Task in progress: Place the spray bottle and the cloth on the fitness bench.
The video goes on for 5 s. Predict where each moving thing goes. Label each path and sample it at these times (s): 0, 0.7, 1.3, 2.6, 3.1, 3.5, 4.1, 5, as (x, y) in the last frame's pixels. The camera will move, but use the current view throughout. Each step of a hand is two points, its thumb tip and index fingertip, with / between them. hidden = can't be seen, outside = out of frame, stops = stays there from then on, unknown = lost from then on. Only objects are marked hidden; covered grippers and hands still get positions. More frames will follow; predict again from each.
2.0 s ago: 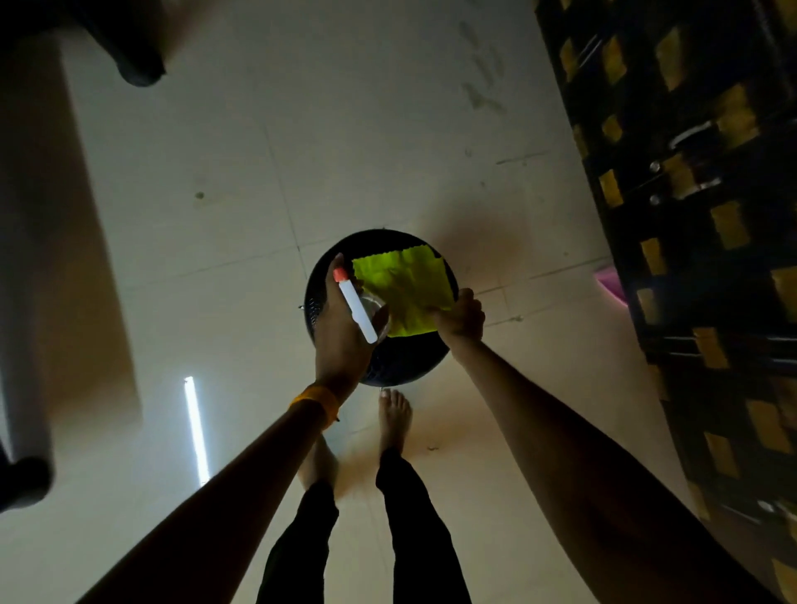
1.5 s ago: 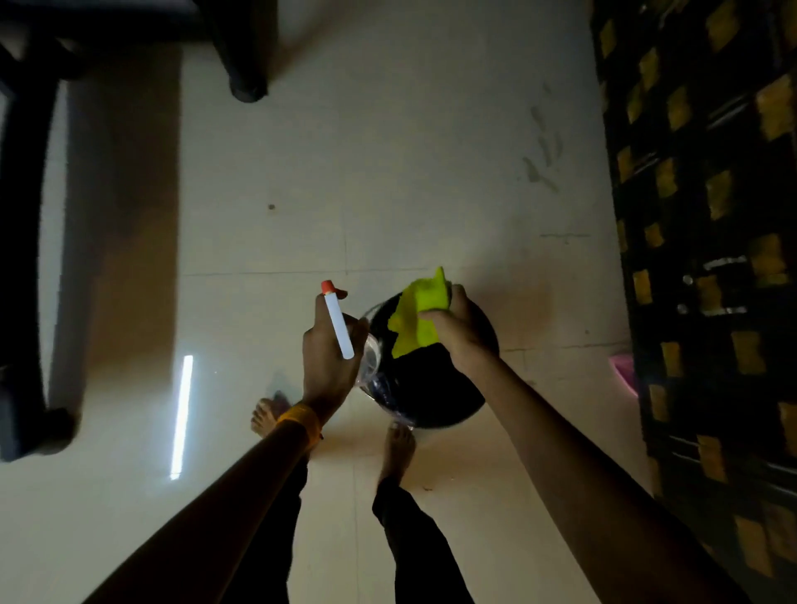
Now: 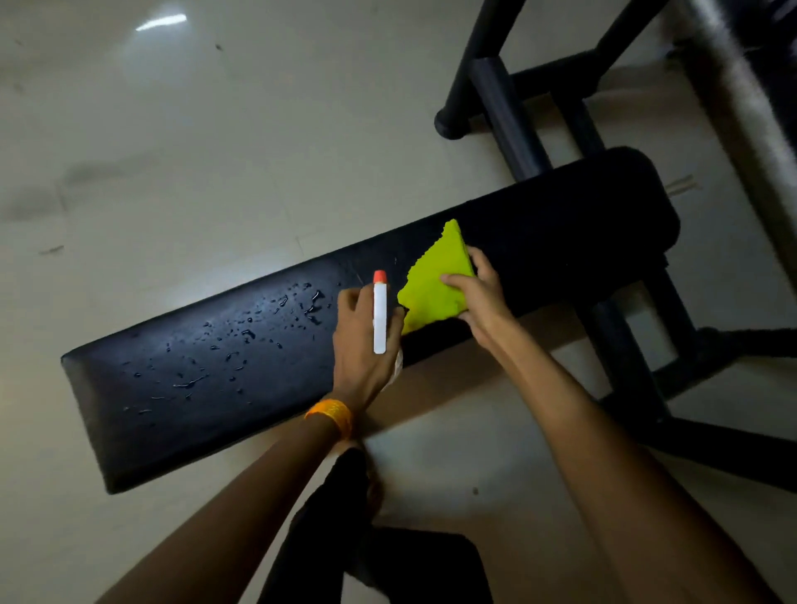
clear spray bottle with white and red trigger: (385, 341) (416, 310) (337, 412) (350, 431) (366, 399) (386, 383) (413, 304) (439, 256)
lime green cloth: (436, 281) (452, 264) (462, 257) (462, 257) (462, 257) (462, 257) (453, 265) (481, 291)
left hand: (398, 311)/(386, 296) (421, 267)/(410, 267) (294, 367)/(298, 384) (313, 384)/(321, 406) (341, 353)/(344, 379) (371, 336)/(369, 356) (414, 260)/(404, 268) (463, 295)/(465, 299)
right hand: (440, 282)/(448, 255) (496, 264)/(498, 240) (311, 367)/(286, 322) (340, 349)/(324, 305) (397, 313)/(382, 277) (414, 292)/(403, 266) (469, 259)/(485, 257) (470, 290)/(478, 274)

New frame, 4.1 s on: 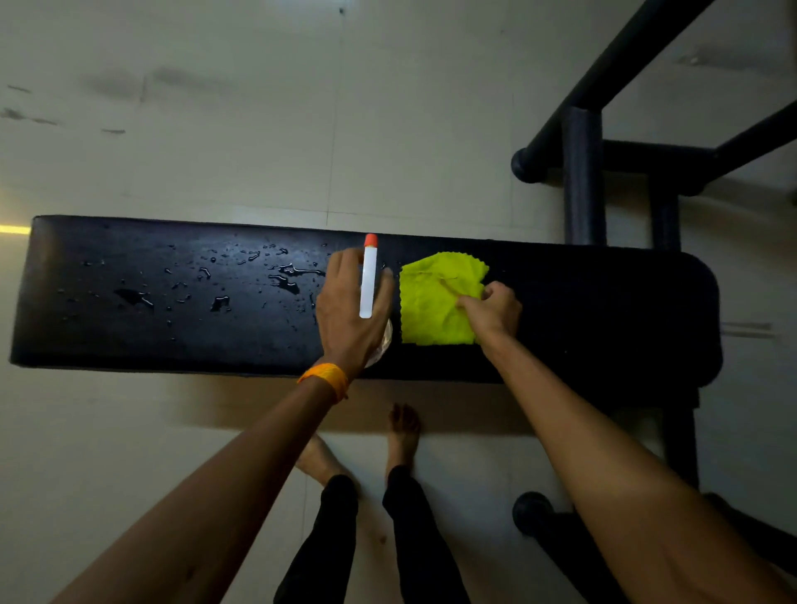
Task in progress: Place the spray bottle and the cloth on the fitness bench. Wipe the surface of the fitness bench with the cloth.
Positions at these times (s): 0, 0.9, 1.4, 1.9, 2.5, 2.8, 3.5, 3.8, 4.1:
clear spray bottle with white and red trigger: (374, 318) (429, 284) stops
lime green cloth: (441, 299) (446, 338) (301, 337) (216, 254) (236, 296) (210, 311) (233, 293) (269, 308) (213, 305)
left hand: (384, 270)/(371, 274) (421, 333)/(422, 338) (278, 336)/(269, 365) (171, 205)/(178, 231) (98, 279)/(86, 252) (116, 279)/(104, 240) stops
right hand: (461, 300)/(477, 306) (434, 331)/(450, 319) (303, 359)/(298, 343) (233, 310)/(236, 295) (188, 282)/(192, 246) (164, 303)/(173, 265) (200, 269)/(226, 238) (245, 284)/(268, 252) (171, 301)/(182, 262)

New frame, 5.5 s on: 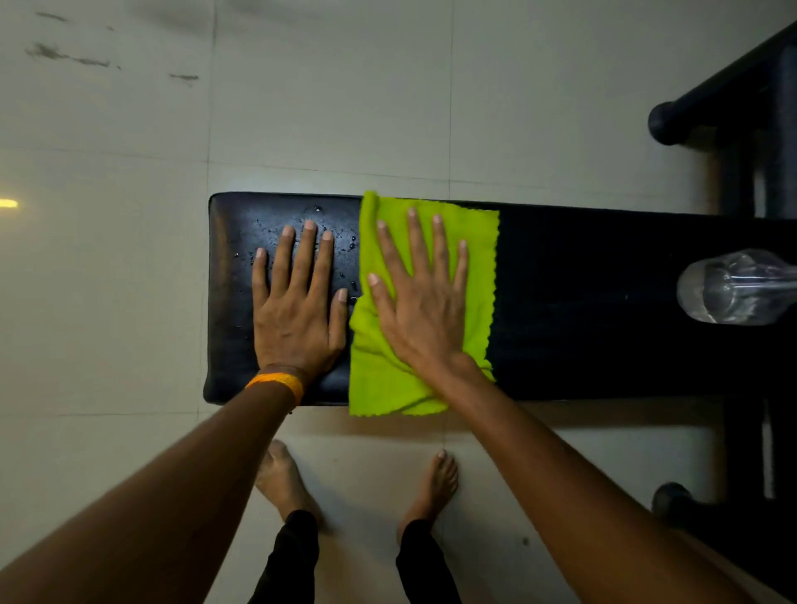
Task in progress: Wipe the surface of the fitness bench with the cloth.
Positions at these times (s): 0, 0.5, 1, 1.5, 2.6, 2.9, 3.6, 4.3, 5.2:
lime green cloth: (425, 305) (425, 310) (344, 319) (296, 302) (298, 324) (324, 282) (383, 308) (407, 337) (477, 309)
left hand: (338, 288)/(318, 234) (428, 292)/(403, 235) (363, 313)/(336, 251) (327, 283)/(292, 209) (355, 325)/(331, 273) (392, 264)/(366, 216) (429, 297)/(417, 237) (455, 336)/(429, 283) (393, 291)/(372, 240)
right hand: (375, 272)/(389, 222) (496, 279)/(525, 240) (443, 287)/(467, 241) (443, 287)/(467, 238) (442, 289)/(466, 242) (438, 288)/(462, 242) (486, 301)/(506, 251) (504, 304)/(519, 257) (447, 288)/(457, 241)

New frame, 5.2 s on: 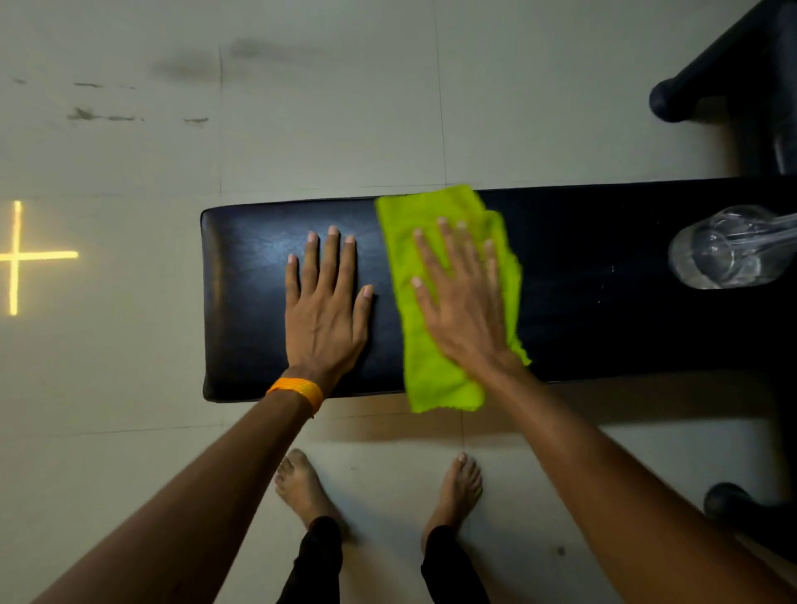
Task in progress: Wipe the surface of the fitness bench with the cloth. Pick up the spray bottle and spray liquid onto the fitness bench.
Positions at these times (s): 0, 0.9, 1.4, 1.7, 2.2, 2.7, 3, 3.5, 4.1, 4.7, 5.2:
clear spray bottle with white and red trigger: (740, 244) (740, 244) (740, 244) (740, 244) (740, 244) (740, 244) (740, 244) (740, 244) (740, 244) (722, 233) (744, 266)
lime green cloth: (452, 296) (586, 307) (585, 305) (588, 265) (565, 311) (556, 296) (458, 301) (413, 304) (467, 306) (477, 286) (477, 286)
left hand: (365, 284)/(344, 240) (489, 272)/(478, 218) (492, 269)/(483, 214) (492, 269)/(483, 214) (491, 272)/(481, 216) (443, 280)/(435, 235) (326, 292)/(312, 249) (312, 303)/(305, 258) (448, 328)/(427, 286) (655, 301)/(595, 253) (614, 284)/(573, 253)
right hand: (420, 278)/(426, 232) (552, 284)/(565, 233) (547, 299)/(576, 253) (564, 203)/(587, 169) (521, 295)/(541, 253) (507, 291)/(512, 241) (396, 290)/(424, 248) (353, 314)/(359, 262) (512, 300)/(522, 270) outside outside

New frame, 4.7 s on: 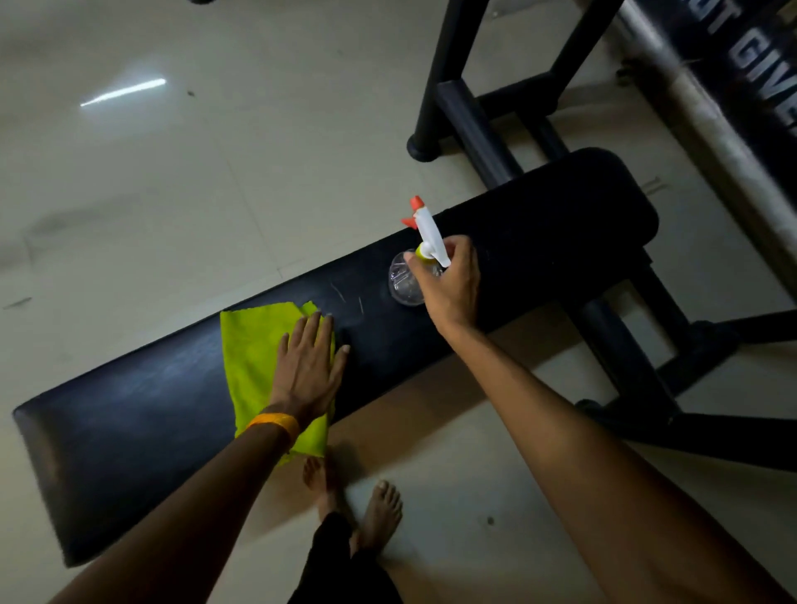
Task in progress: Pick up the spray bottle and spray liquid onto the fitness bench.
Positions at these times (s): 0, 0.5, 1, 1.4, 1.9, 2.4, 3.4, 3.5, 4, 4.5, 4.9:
clear spray bottle with white and red trigger: (420, 264) (439, 273) (472, 352) (476, 367) (539, 335) (579, 306) (548, 325) (523, 335) (340, 337) (174, 377) (181, 381)
left hand: (345, 345)/(326, 317) (345, 333)/(330, 315) (395, 311)/(377, 280) (395, 314)/(375, 279) (492, 280)/(476, 247) (525, 255)/(506, 222) (517, 270)/(498, 243) (478, 295)/(460, 268) (265, 408)/(237, 384) (229, 439)/(214, 441) (242, 428)/(229, 437)
right hand: (407, 257)/(436, 253) (434, 225)/(442, 218) (463, 300)/(466, 288) (465, 306)/(465, 319) (547, 278)/(543, 288) (595, 254)/(589, 266) (552, 285)/(549, 287) (524, 293)/(524, 295) (317, 291)/(327, 285) (119, 357)/(142, 328) (242, 368)/(209, 330)

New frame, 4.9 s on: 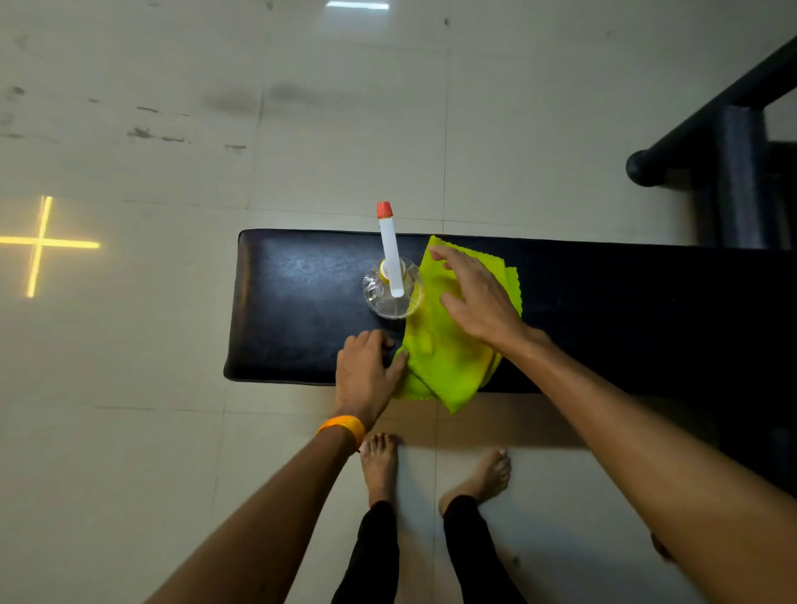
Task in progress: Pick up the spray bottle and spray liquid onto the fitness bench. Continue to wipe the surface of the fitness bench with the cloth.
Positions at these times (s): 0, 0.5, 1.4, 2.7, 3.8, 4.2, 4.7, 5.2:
lime green cloth: (458, 324) (464, 355) (776, 366) outside outside outside outside outside
left hand: (405, 350)/(389, 351) (429, 371)/(421, 362) (750, 296)/(762, 293) (761, 306)/(772, 272) outside outside (795, 309)/outside outside
right hand: (445, 298)/(433, 248) (481, 314)/(480, 307) outside outside outside outside outside outside

